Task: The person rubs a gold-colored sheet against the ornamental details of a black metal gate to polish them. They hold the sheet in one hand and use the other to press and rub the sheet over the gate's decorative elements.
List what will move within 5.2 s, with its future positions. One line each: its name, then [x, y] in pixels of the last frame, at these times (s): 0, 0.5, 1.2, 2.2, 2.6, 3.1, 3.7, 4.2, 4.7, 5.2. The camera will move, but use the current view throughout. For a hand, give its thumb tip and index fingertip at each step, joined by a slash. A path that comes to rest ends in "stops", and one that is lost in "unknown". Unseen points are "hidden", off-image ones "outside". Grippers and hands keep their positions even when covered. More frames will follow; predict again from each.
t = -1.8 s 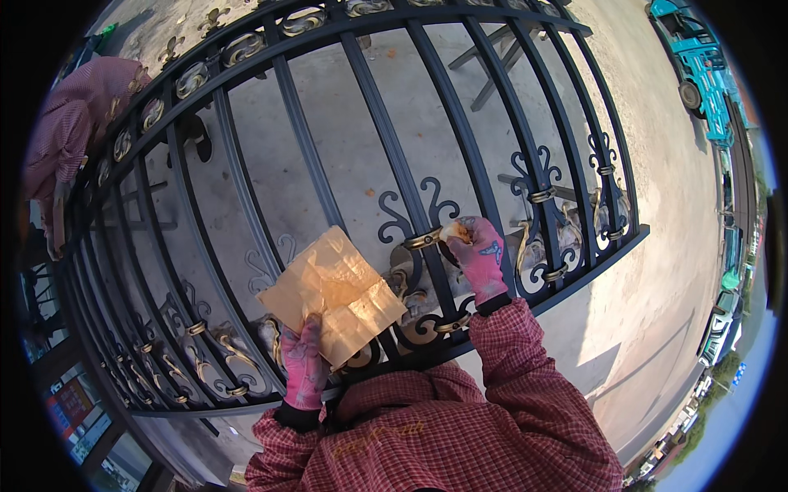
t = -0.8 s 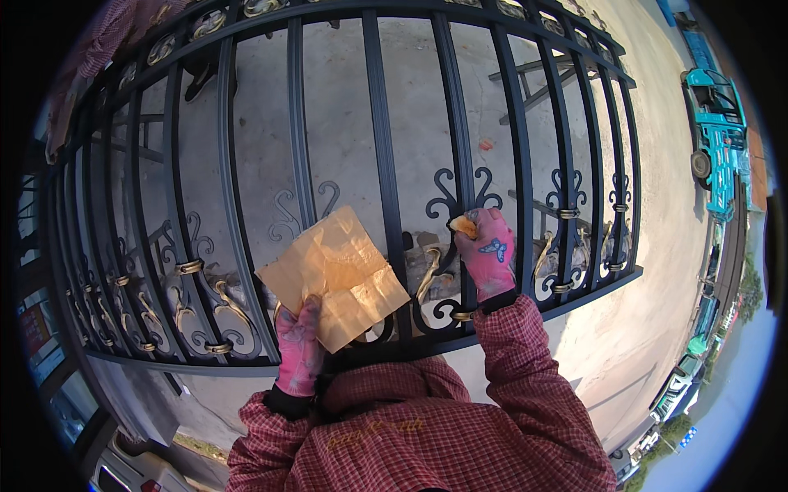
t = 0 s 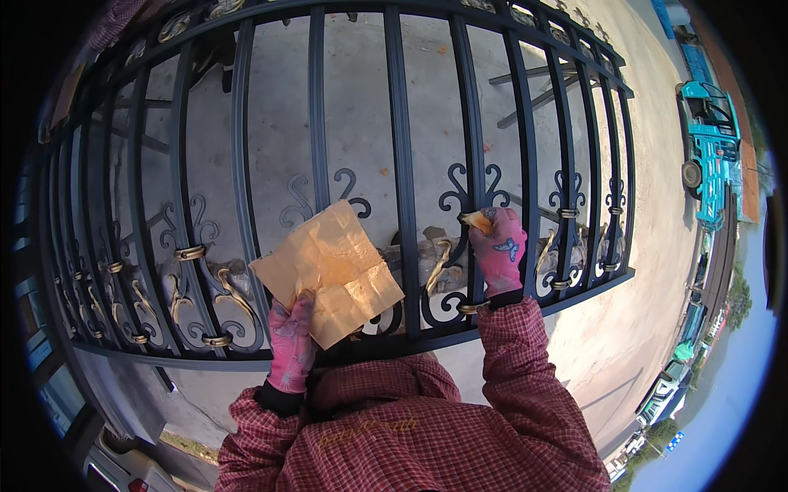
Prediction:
gold-coated cardboard sheet: [329, 273] [345, 267] [365, 257] [370, 261] [389, 281] [451, 317] [477, 323] [438, 323] [473, 347] [514, 340]
small gold-stained sponge: [477, 221] [507, 216] [492, 223] [502, 227] [451, 303] [498, 332] [549, 297] [509, 218] [523, 226] [554, 340]
left hand: [303, 296]/[300, 280] [320, 287]/[316, 271] [338, 277]/[332, 258] [342, 283]/[338, 263] [366, 303]/[366, 283] [433, 344]/[428, 320] [457, 346]/[455, 326] [427, 349]/[416, 333] [474, 370]/[454, 358] [507, 361]/[498, 345]
right hand: [481, 225]/[490, 211] [496, 221]/[507, 210] [487, 231]/[497, 213] [496, 238]/[509, 215] [447, 319]/[457, 287] [497, 344]/[506, 321] [548, 306]/[549, 290] [508, 229]/[504, 216] [527, 238]/[523, 221] [557, 340]/[559, 331]

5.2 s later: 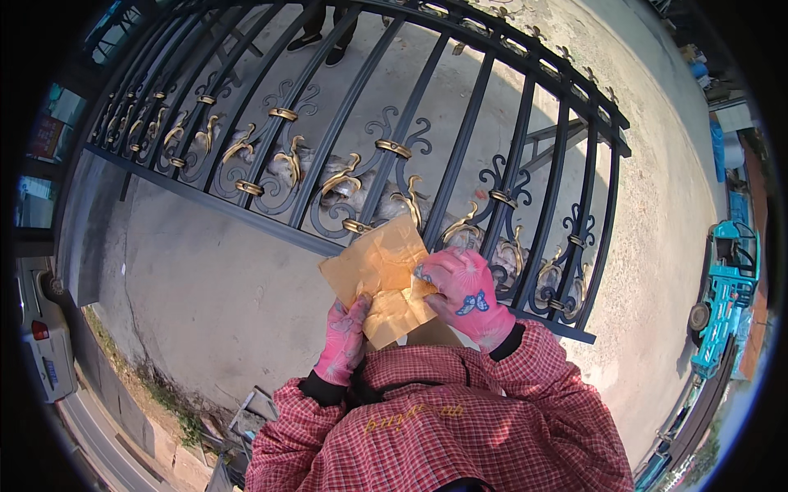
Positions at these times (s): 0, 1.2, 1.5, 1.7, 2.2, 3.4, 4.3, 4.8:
gold-coated cardboard sheet: [383, 279] [384, 321] [379, 325] [379, 327] [388, 328] [440, 269] [416, 211] [421, 210]
small gold-stained sponge: [424, 285] [486, 188] [487, 193] [492, 181] [495, 195] [487, 258] [520, 222] [517, 229]
left hand: [363, 296]/[366, 281] [376, 348]/[363, 335] [374, 355]/[361, 342] [375, 356]/[361, 344] [385, 358]/[368, 344] [432, 290]/[425, 277] [399, 215]/[394, 215] [404, 211]/[397, 210]
right hand: [432, 296]/[429, 268] [492, 189]/[483, 186] [492, 186]/[481, 185] [497, 183]/[486, 179] [502, 192]/[494, 189] [495, 266]/[491, 243] [512, 220]/[521, 216] [506, 226]/[518, 227]

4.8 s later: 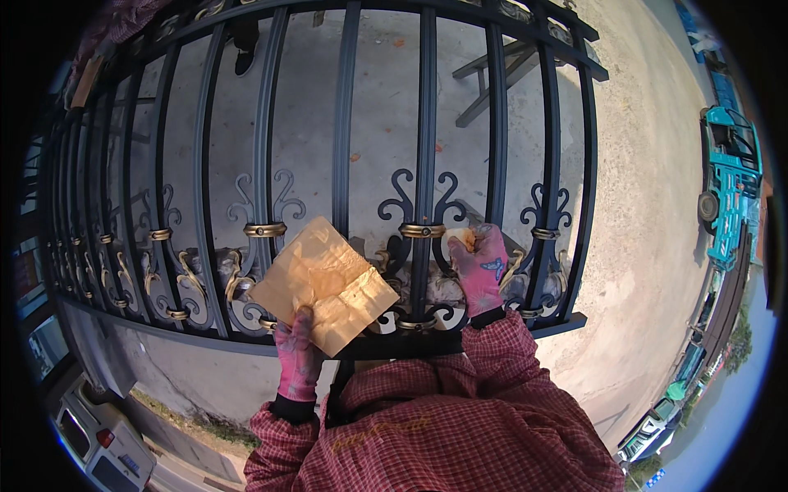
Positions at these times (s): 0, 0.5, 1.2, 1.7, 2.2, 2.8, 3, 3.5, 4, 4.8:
gold-coated cardboard sheet: [324, 287] [319, 290] [407, 305] [459, 278] [460, 260] [438, 260] [429, 263] [421, 260] [438, 259] [483, 261]
small gold-stained sponge: [462, 240] [452, 237] [461, 319] [569, 260] [548, 238] [558, 242] [548, 240] [538, 241] [555, 243] [531, 275]
left hand: [300, 309]/[301, 292] [295, 314]/[296, 298] [389, 333]/[388, 312] [443, 305]/[432, 282] [445, 283]/[430, 267] [418, 285]/[409, 269] [407, 286]/[400, 270] [399, 279]/[391, 263] [417, 278]/[410, 265] [469, 280]/[466, 269]
right hand: [446, 242]/[464, 236] [438, 239]/[458, 227] [461, 331]/[477, 311] [559, 266]/[570, 256] [548, 240]/[560, 234] [545, 243]/[561, 236] [540, 242]/[556, 237] [537, 245]/[552, 236] [552, 244]/[563, 240] [531, 284]/[544, 267]

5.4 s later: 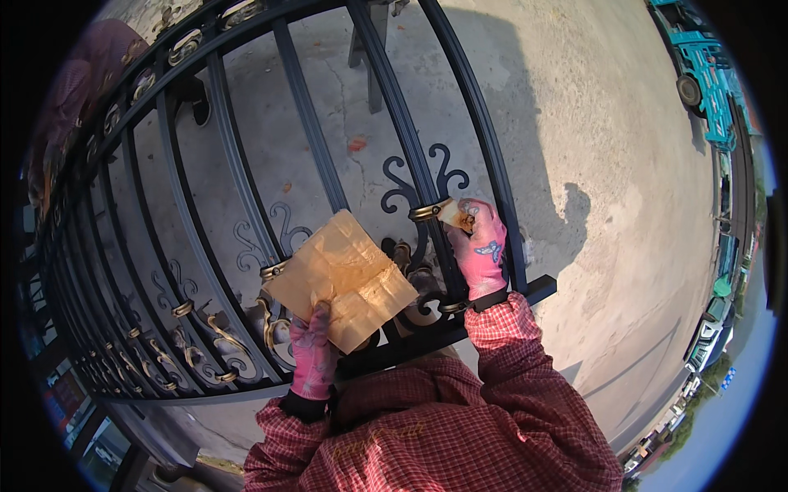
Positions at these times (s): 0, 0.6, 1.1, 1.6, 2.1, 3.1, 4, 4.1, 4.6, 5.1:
gold-coated cardboard sheet: [341, 280] [329, 290] [332, 343] [384, 393] [438, 396] [520, 349] [539, 310] [546, 312] stops
small gold-stained sponge: [457, 216] [457, 201] [412, 200] [452, 274] [439, 297] [422, 308] [453, 298] [450, 297] [441, 288] [443, 283]
left hand: [318, 313]/[314, 291] [310, 321]/[311, 305] [327, 374]/[320, 356] [390, 417]/[378, 405] [450, 412]/[437, 406] [538, 357]/[523, 358] [558, 314]/[544, 315] [564, 315]/[550, 316] [570, 311]/[556, 312] [570, 310]/[556, 310]
right hand: [457, 222]/[470, 207] [460, 210]/[455, 197] [427, 204]/[410, 205] [462, 267]/[445, 274] [440, 285]/[428, 298] [429, 297]/[416, 319] [458, 287]/[454, 308] [452, 284]/[450, 306] [438, 278]/[438, 296] [434, 277]/[436, 297]

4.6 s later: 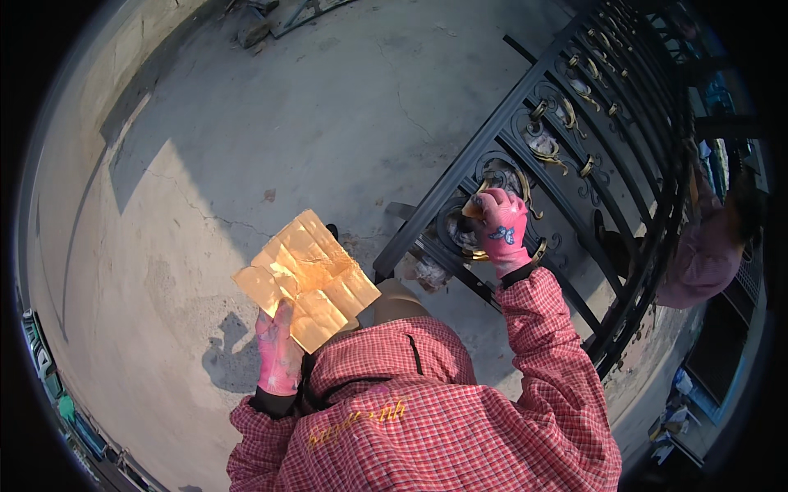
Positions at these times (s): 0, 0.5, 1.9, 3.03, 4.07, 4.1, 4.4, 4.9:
gold-coated cardboard sheet: [307, 280] [309, 280] [345, 246] [343, 278] [356, 230] [350, 232] [333, 244] [331, 253]
small gold-stained sponge: [473, 208] [477, 213] [485, 191] [416, 165] [534, 187] [527, 192] [469, 220] [468, 216]
left hand: [286, 303]/[284, 282] [288, 305]/[286, 285] [329, 265]/[328, 250] [344, 305]/[341, 291] [334, 257]/[330, 236] [328, 257]/[324, 237] [310, 270]/[305, 248] [311, 280]/[309, 260]
right hand: [477, 215]/[480, 199] [484, 213]/[487, 198] [479, 195]/[488, 182] [418, 178]/[405, 146] [519, 203]/[533, 176] [516, 208]/[528, 182] [478, 227]/[477, 208] [478, 219]/[478, 198]

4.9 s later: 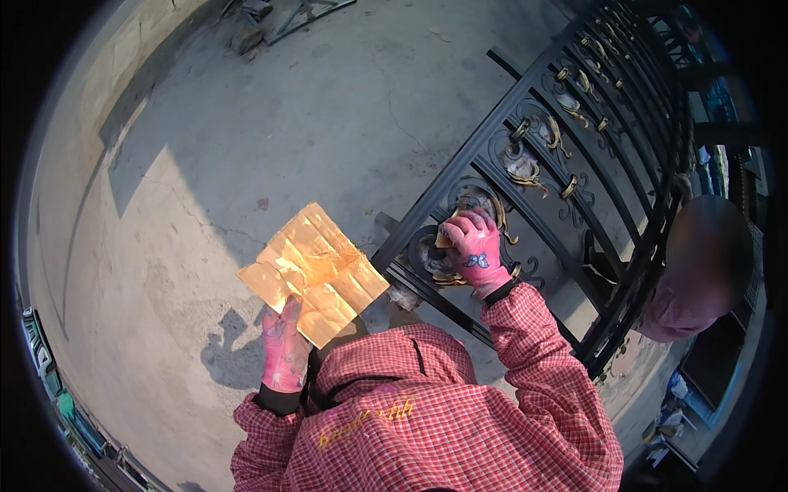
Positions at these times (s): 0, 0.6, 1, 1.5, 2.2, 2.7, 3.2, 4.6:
gold-coated cardboard sheet: [313, 273] [313, 276] [317, 276] [321, 281] [323, 291] [331, 296] [342, 306] [329, 322]
small gold-stained sponge: [445, 237] [482, 195] [497, 197] [527, 229] [540, 236] [527, 252] [529, 253] [500, 281]
left hand: [294, 298]/[293, 279] [295, 302]/[292, 281] [299, 303]/[294, 279] [306, 310]/[296, 284] [306, 319]/[298, 296] [313, 324]/[303, 299] [326, 335]/[316, 310] [318, 351]/[310, 327]
right hand: [454, 240]/[454, 221] [474, 211]/[478, 187] [498, 212]/[502, 191] [522, 238]/[529, 221] [536, 244]/[541, 226] [522, 261]/[525, 243] [521, 266]/[526, 247] [501, 284]/[508, 274]

